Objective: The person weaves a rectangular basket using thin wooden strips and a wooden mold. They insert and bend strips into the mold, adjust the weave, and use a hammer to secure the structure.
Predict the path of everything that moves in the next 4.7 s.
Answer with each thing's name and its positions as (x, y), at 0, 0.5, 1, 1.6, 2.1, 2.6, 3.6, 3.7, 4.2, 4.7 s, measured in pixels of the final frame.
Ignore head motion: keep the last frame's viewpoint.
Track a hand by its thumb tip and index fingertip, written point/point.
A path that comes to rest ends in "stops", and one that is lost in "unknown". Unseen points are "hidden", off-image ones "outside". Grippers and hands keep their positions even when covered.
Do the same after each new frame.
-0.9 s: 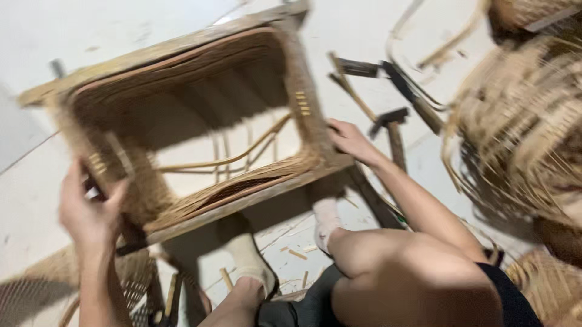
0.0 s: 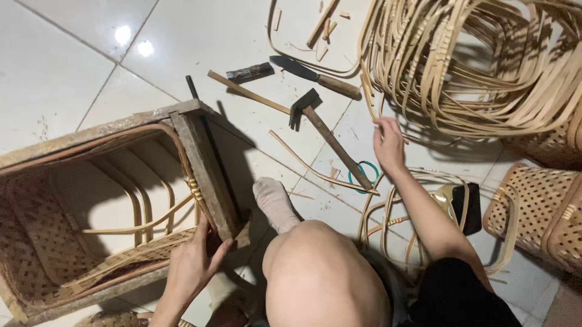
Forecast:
rectangular wooden mold with woven basket: (107, 216) (107, 222) (152, 204) (124, 191) (146, 188) (146, 188) (146, 188) (146, 188) (146, 188) (153, 179)
thin bent bamboo strip: (324, 15) (324, 15) outside (119, 152) (187, 154) (193, 145) hidden hidden (185, 149) (149, 153)
left hand: (228, 242)/(203, 213) (221, 271)/(212, 231) (246, 252)/(236, 213) (190, 136)/(180, 115) (188, 116)/(188, 107) (202, 127)/(207, 120) (206, 127)/(211, 126) (205, 127)/(211, 127) (204, 129)/(212, 132) (26, 169)/(38, 167)
right hand: (377, 129)/(376, 119) (348, 102)/(351, 86) (304, 34)/(305, 36) unknown

